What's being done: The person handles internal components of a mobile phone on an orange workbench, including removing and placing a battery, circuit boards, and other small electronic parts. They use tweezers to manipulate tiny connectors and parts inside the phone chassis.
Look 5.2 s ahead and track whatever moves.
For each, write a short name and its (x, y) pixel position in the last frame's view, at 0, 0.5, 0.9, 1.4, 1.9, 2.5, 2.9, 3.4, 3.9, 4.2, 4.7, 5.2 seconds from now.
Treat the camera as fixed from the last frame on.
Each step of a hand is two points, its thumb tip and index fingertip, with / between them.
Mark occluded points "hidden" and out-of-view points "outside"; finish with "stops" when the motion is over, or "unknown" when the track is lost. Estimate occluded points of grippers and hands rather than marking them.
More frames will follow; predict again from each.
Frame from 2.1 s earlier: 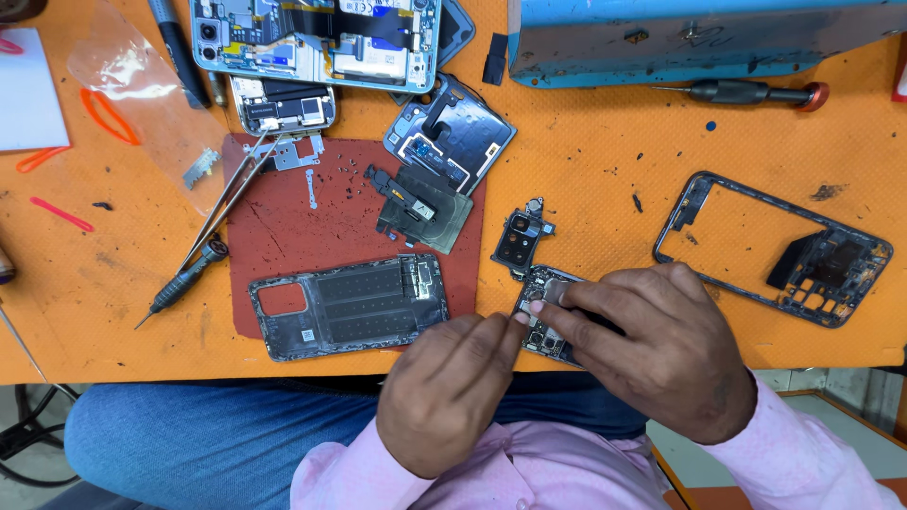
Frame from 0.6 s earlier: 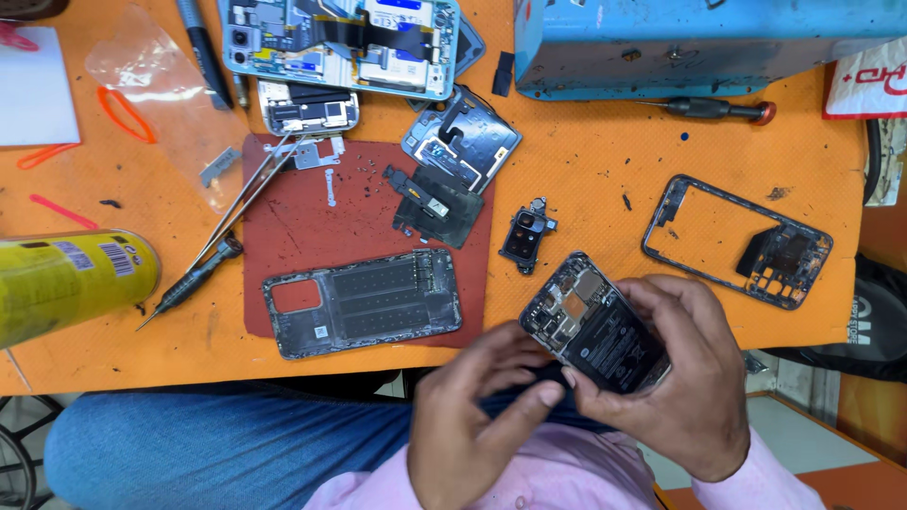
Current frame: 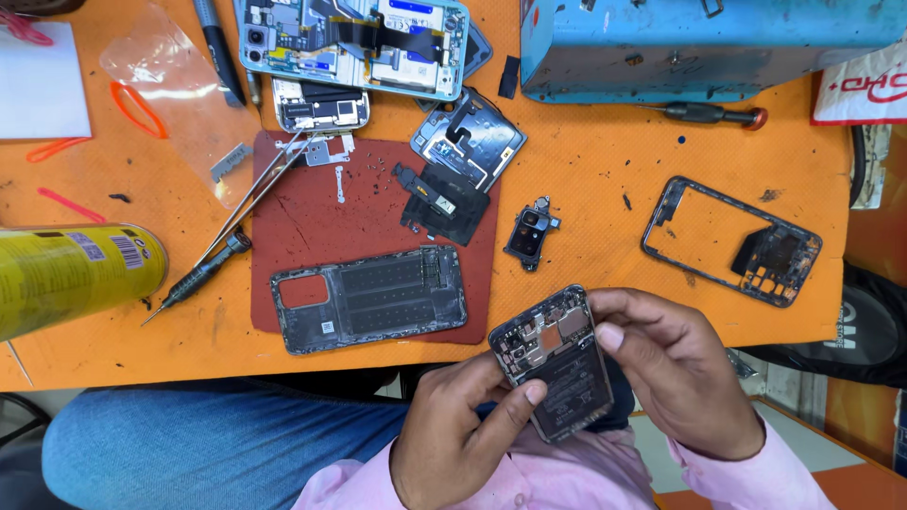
left hand: (538, 389)/(539, 362) (536, 391)/(521, 379) (537, 397)/(518, 380) (532, 394)/(517, 375) (530, 390)/(514, 360) (532, 392)/(518, 357) (532, 392)/(521, 356) (531, 390)/(518, 361) (530, 388)/(511, 370) (535, 388)/(519, 364) (530, 378)/(536, 354) (543, 451)/(519, 400)
right hand: (608, 332)/(582, 304) (591, 354)/(571, 323) (594, 355)/(579, 331) (584, 354)/(571, 335) (602, 337)/(581, 312) (600, 341)/(582, 328) (600, 344)/(587, 330) (601, 343)/(577, 324) (595, 342)/(571, 327) (595, 336)/(575, 322) (579, 346)/(567, 326) (591, 361)/(561, 322)

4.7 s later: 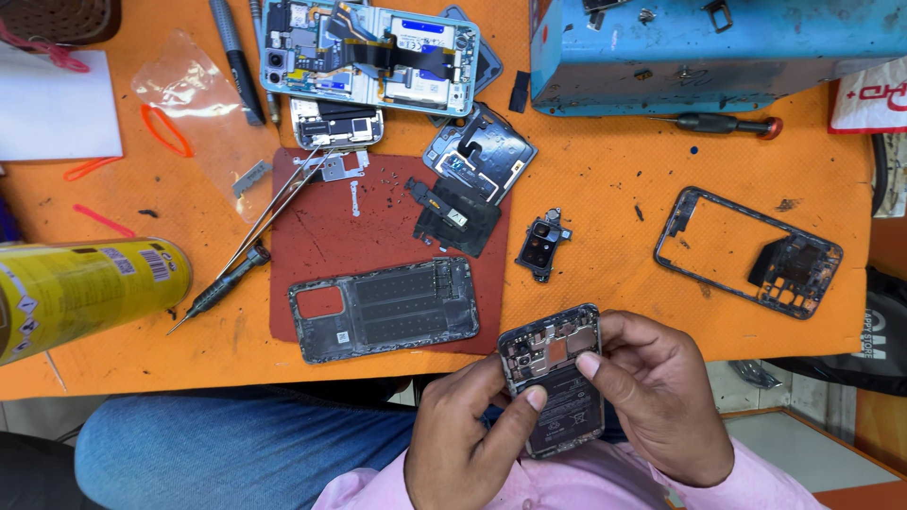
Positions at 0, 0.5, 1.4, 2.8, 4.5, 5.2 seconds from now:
opened phone with black battery: (556, 381) (568, 368) (572, 393) (536, 338) (528, 333) (529, 332)
left hand: (537, 392)/(542, 369) (550, 464)/(527, 414) (499, 403)/(521, 376) (517, 357)/(506, 327) stops
right hand: (585, 359)/(574, 340) (597, 375)/(568, 336) (569, 378)/(534, 349) (569, 344)/(552, 331) stops

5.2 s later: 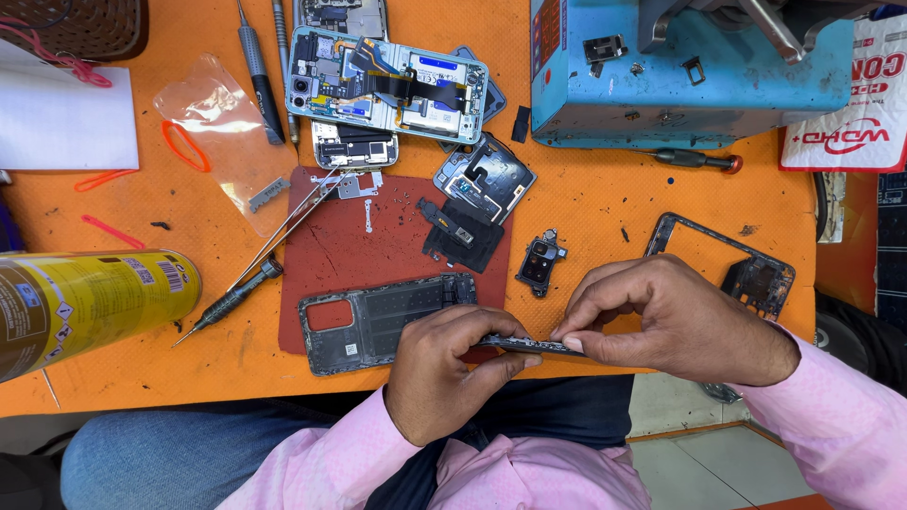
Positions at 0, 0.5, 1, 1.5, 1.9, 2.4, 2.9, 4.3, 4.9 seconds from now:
opened phone with black battery: (539, 346) (538, 345) (537, 344) (536, 344) (547, 342) (547, 327) (542, 317) (434, 290) (597, 374)
left hand: (526, 364)/(515, 334) (528, 363)/(515, 334) (528, 362)/(517, 333) (528, 363)/(516, 333) (532, 364)/(521, 332) (496, 339)/(503, 297) (506, 351)/(506, 318) (413, 373)/(379, 351) (602, 415)/(598, 398)

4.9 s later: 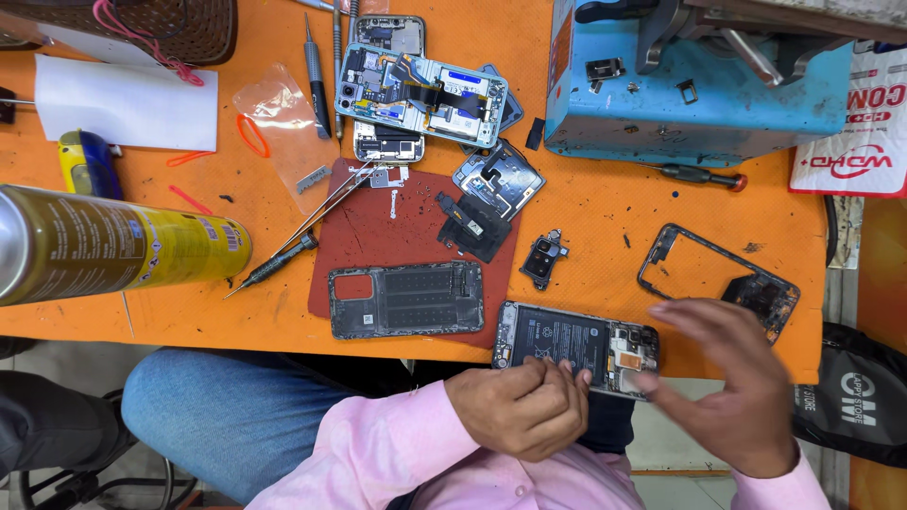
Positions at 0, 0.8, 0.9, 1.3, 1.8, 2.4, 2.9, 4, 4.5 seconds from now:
opened phone with black battery: (575, 348) (575, 332) (571, 330) (554, 325) stops
black phone back cover: (405, 300) (405, 300) (410, 292) (395, 291) (388, 283) (376, 278) (386, 280) stops
black camera lens cover bracket: (543, 261) (543, 261) (543, 261) (543, 261) (543, 261) (548, 248) (608, 246) (609, 235) (609, 235)
left hand: (577, 386)/(575, 371) (480, 357)/(485, 297) (448, 344)/(445, 262) (399, 326)/(405, 245) (403, 319)/(401, 234) (463, 316)/(452, 251) (531, 286)/(518, 254) (554, 259)/(549, 220) (547, 270)/(547, 238)
right hand: (640, 373)/(663, 312) (602, 380)/(617, 295) (598, 379)/(615, 296) (582, 374)/(596, 290) (567, 326)/(595, 253) (544, 271)/(559, 220) (603, 269)/(626, 223) (579, 265)/(564, 248) (564, 266)/(552, 259)

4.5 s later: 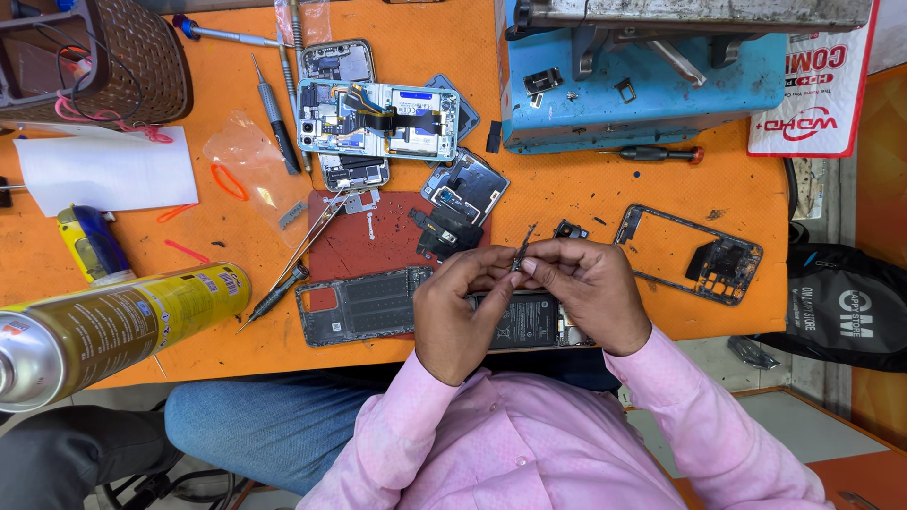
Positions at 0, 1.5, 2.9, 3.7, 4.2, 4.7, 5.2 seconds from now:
small narrow circuit board: (522, 252) (505, 253) (486, 250) (494, 257) stops
left hand: (512, 279)/(508, 250) (508, 264)/(504, 235) (487, 249)/(476, 233) (500, 262)/(489, 241) stops

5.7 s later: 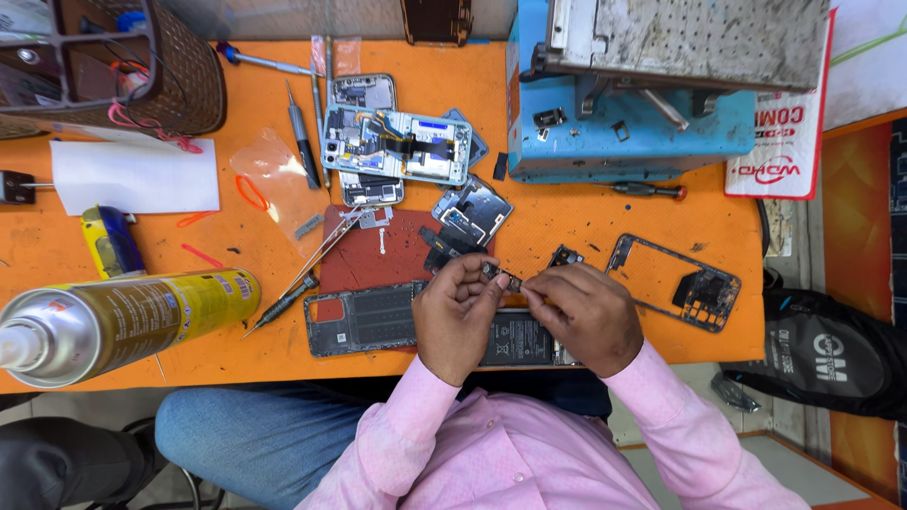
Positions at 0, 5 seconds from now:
right hand: (530, 295)/(534, 287) (508, 244)/(499, 222)

